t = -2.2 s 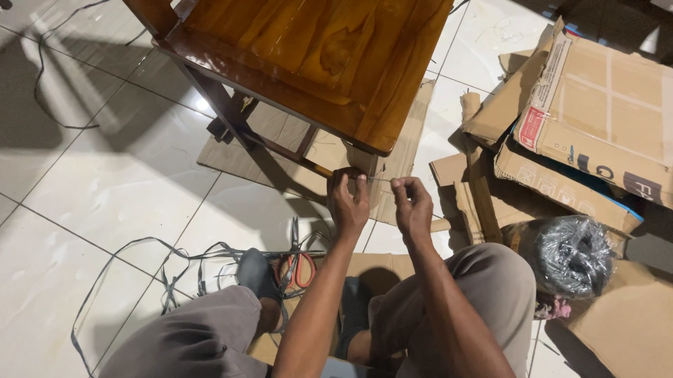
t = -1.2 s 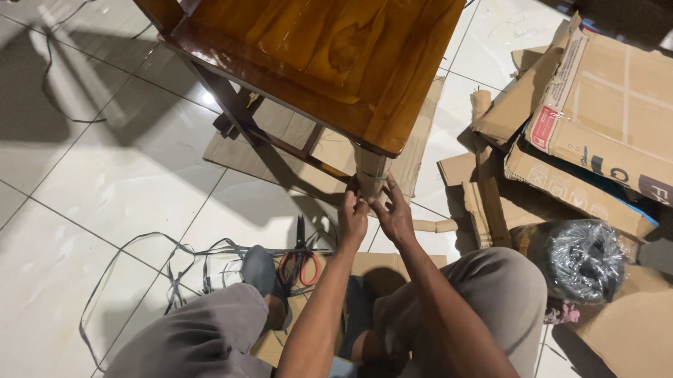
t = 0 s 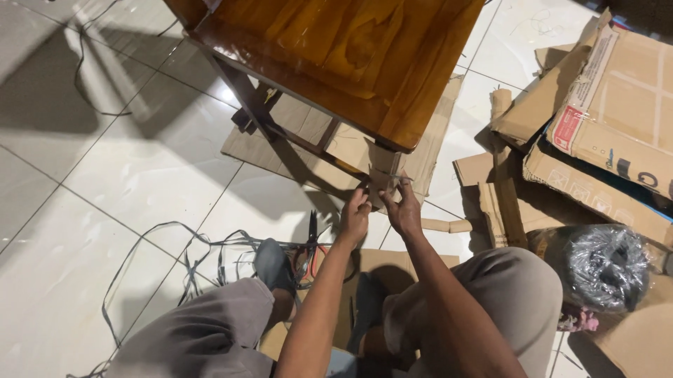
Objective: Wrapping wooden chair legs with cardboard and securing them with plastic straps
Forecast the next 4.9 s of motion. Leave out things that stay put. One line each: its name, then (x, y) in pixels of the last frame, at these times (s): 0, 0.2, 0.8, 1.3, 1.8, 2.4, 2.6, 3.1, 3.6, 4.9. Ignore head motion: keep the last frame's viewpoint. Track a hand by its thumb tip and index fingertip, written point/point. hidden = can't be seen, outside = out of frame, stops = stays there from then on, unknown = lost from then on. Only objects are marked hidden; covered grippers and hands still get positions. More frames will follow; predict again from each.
short dark plastic strap: hidden hidden (335, 231) (330, 223) (332, 224) (400, 202) (429, 192) (387, 167) (385, 171) (394, 191)
left hand: (367, 205)/(360, 190) (348, 208)/(349, 194) (288, 248)/(290, 237) (284, 245)/(285, 237) (324, 229)/(320, 221) (359, 200)/(357, 194) (362, 188)/(361, 180) (369, 162)/(377, 157) (368, 177)/(364, 172) (389, 189)/(383, 193)
right hand: (380, 192)/(401, 169) (380, 195)/(401, 181) (340, 251)/(337, 243) (332, 238)/(332, 232) (335, 228)/(338, 227) (415, 220)/(413, 225) (435, 199)/(431, 201) (401, 161)/(399, 162) (401, 163)/(398, 166) (407, 187)/(404, 191)

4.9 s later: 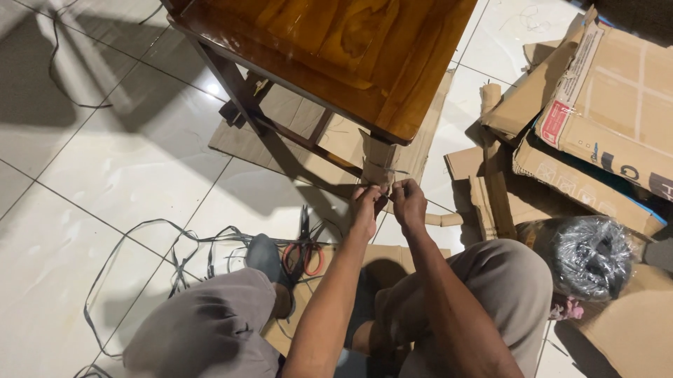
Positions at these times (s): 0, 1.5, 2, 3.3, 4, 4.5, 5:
left hand: (380, 187)/(374, 190) (385, 188)/(383, 191) (385, 192)/(384, 194) (366, 187)/(367, 191) (373, 190)/(369, 191) (372, 196)/(373, 193) (361, 186)/(362, 191)
right hand: (397, 185)/(394, 188) (378, 195)/(379, 201) (386, 197)/(388, 198) (380, 193)/(382, 194) (379, 202)/(377, 195) (380, 197)/(381, 195) (388, 191)/(390, 190)

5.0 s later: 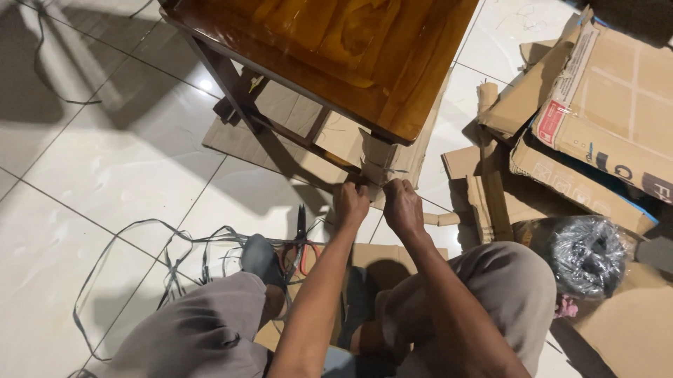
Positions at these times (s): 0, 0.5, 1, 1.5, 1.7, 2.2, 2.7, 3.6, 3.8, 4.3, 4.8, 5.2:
left hand: (359, 189)/(360, 193) (359, 187)/(359, 191) (374, 203)/(377, 204) (371, 200)/(375, 201) (372, 200)/(376, 202) (369, 190)/(371, 195) (376, 189)/(371, 194) (374, 192)/(374, 191) (370, 199)/(377, 191) (369, 207)/(380, 195) (373, 194)/(376, 189) (373, 190)/(375, 188)

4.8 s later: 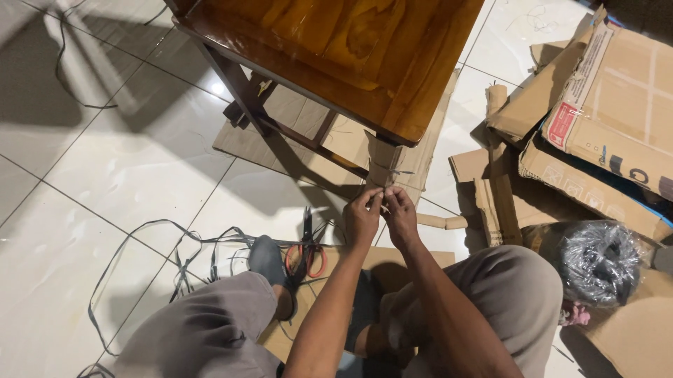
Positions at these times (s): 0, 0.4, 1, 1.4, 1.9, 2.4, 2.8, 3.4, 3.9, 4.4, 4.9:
left hand: (379, 195)/(382, 190) (379, 191)/(381, 189) (379, 190)/(376, 191) (377, 189)/(374, 191) (373, 191)/(371, 193) (331, 207)/(333, 205) (281, 235)/(282, 231) (269, 240)/(270, 236) (277, 247)/(277, 245) (264, 256)/(265, 252) (257, 260)/(259, 258)
right hand: (385, 189)/(384, 191) (385, 189)/(384, 191) (385, 193)/(389, 190) (391, 197)/(400, 197) (390, 207)/(397, 206) (375, 217)/(377, 215) (337, 253)/(335, 246) (331, 232)/(327, 225) (322, 296)/(333, 288) (312, 295)/(320, 291) (305, 291)/(310, 289)

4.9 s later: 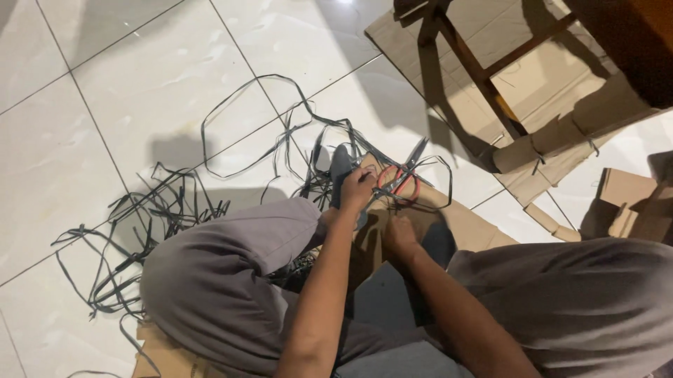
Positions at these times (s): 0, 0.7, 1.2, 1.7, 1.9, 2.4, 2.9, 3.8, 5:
longer dark plastic strap: (447, 168) (442, 168) (441, 166) (444, 167) (443, 169) (440, 176) (437, 186) (469, 197) (528, 207)
left hand: (377, 175)/(375, 174) (383, 224)/(376, 222) (380, 226)/(376, 227) (410, 230)/(407, 228) (420, 238)/(411, 237) (401, 167)/(399, 165) (409, 181)/(409, 185) (450, 172)/(447, 173) (506, 189)/(502, 192)
right hand: (387, 225)/(391, 226) (396, 218)/(395, 219) (398, 219)/(398, 221) (404, 198)/(406, 204) (409, 191)/(409, 191) (433, 189)/(430, 187) (456, 188)/(450, 179) (490, 209)/(484, 202) (532, 222)/(530, 231)

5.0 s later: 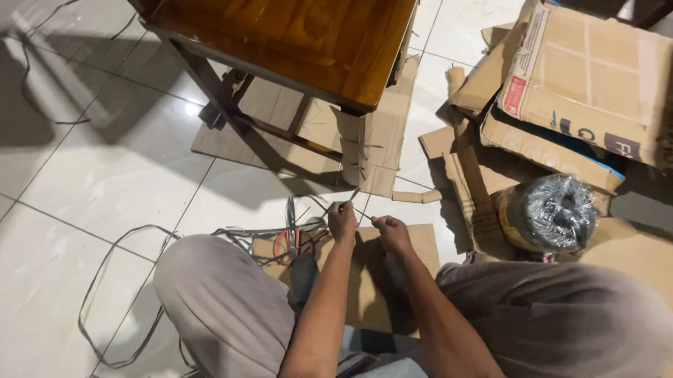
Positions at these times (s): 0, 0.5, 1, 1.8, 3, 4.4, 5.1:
longer dark plastic strap: (360, 212) (387, 187) (359, 159) (356, 171) (364, 188) (363, 197) (358, 198)
left hand: (349, 205)/(351, 208) (333, 191)/(334, 193) (337, 173)/(342, 159) (339, 171)/(338, 168) (347, 190)/(347, 190) (363, 194)/(361, 193) (353, 212)/(353, 205)
right hand: (373, 220)/(377, 226) (412, 189)/(411, 194) (374, 147)/(377, 151) (369, 162)/(369, 163) (377, 185)/(377, 189) (360, 205)/(365, 202) (363, 193)/(360, 191)

